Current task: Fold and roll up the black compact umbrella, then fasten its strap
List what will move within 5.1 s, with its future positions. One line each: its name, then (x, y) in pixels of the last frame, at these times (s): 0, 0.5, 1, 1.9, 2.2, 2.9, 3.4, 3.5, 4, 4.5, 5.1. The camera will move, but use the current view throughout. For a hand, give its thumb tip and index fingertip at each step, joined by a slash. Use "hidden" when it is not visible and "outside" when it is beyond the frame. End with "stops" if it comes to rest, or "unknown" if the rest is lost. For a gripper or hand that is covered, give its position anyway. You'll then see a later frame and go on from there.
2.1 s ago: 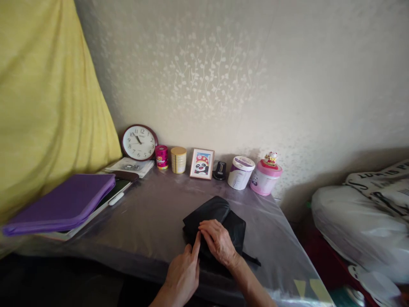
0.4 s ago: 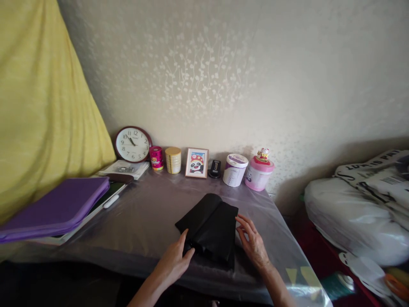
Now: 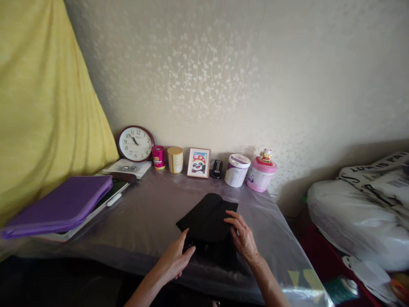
left hand: (193, 244)/(188, 228) (193, 250)/(190, 231) (192, 252)/(188, 227) (192, 252)/(197, 230) (191, 252)/(197, 228) (191, 252)/(193, 229) stops
right hand: (233, 226)/(225, 222) (206, 200)/(201, 198) (198, 205)/(195, 205) (202, 230)/(196, 224) (206, 212)/(202, 206) (203, 210)/(199, 207) (214, 197)/(212, 193) (225, 199)/(224, 194) (238, 219)/(237, 217) (229, 219)/(228, 218) (208, 198)/(211, 195)

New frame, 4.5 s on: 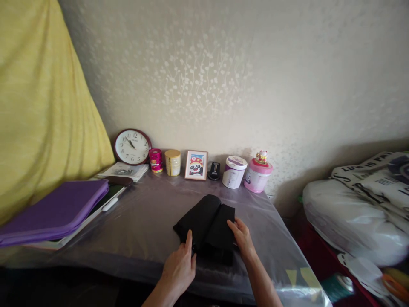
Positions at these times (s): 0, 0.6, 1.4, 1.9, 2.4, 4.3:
left hand: (191, 253)/(190, 231) (190, 252)/(190, 231) (189, 255)/(200, 230) (190, 253)/(195, 230) (190, 253)/(191, 230) (195, 252)/(193, 248)
right hand: (227, 220)/(226, 219) (206, 200)/(209, 197) (197, 204)/(201, 199) (202, 226)/(197, 218) (211, 198)/(209, 193) unknown

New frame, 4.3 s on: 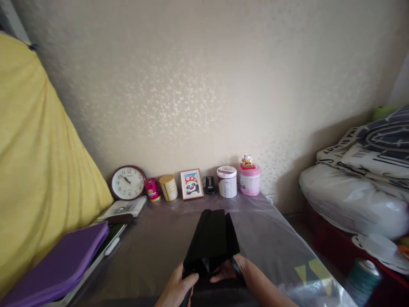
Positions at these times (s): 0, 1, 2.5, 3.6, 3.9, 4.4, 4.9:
black compact umbrella: (213, 245) (214, 241) (213, 242) (210, 240) (207, 237) (209, 239) (209, 244)
left hand: (198, 272)/(197, 269) (197, 269)/(189, 256) (197, 269)/(192, 246) (196, 277)/(198, 246) (195, 278)/(199, 248) (196, 278)/(193, 247) (196, 277)/(191, 251)

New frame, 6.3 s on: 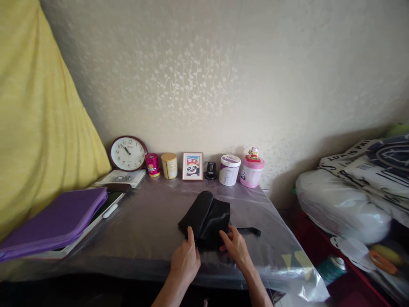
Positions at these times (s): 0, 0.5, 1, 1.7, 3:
right hand: (222, 231)/(225, 227) (222, 226)/(225, 223) (215, 207)/(214, 205) (190, 209)/(191, 205) (198, 207)/(194, 205)

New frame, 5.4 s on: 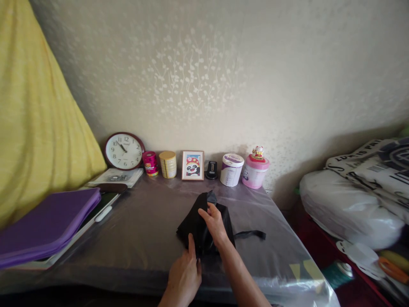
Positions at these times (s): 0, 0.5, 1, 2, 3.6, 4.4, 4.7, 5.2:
right hand: (200, 209)/(201, 203) (192, 215)/(195, 208) (189, 221)/(189, 214) (199, 205)/(195, 202) unknown

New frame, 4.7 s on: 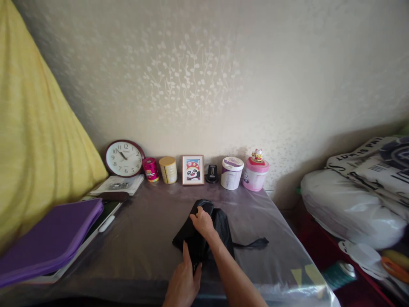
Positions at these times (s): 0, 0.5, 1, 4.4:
left hand: (197, 262)/(185, 243) (197, 267)/(195, 238) (197, 264)/(191, 239) unknown
right hand: (193, 215)/(196, 210) (187, 220)/(188, 216) (198, 229)/(192, 226) (225, 227)/(226, 223)

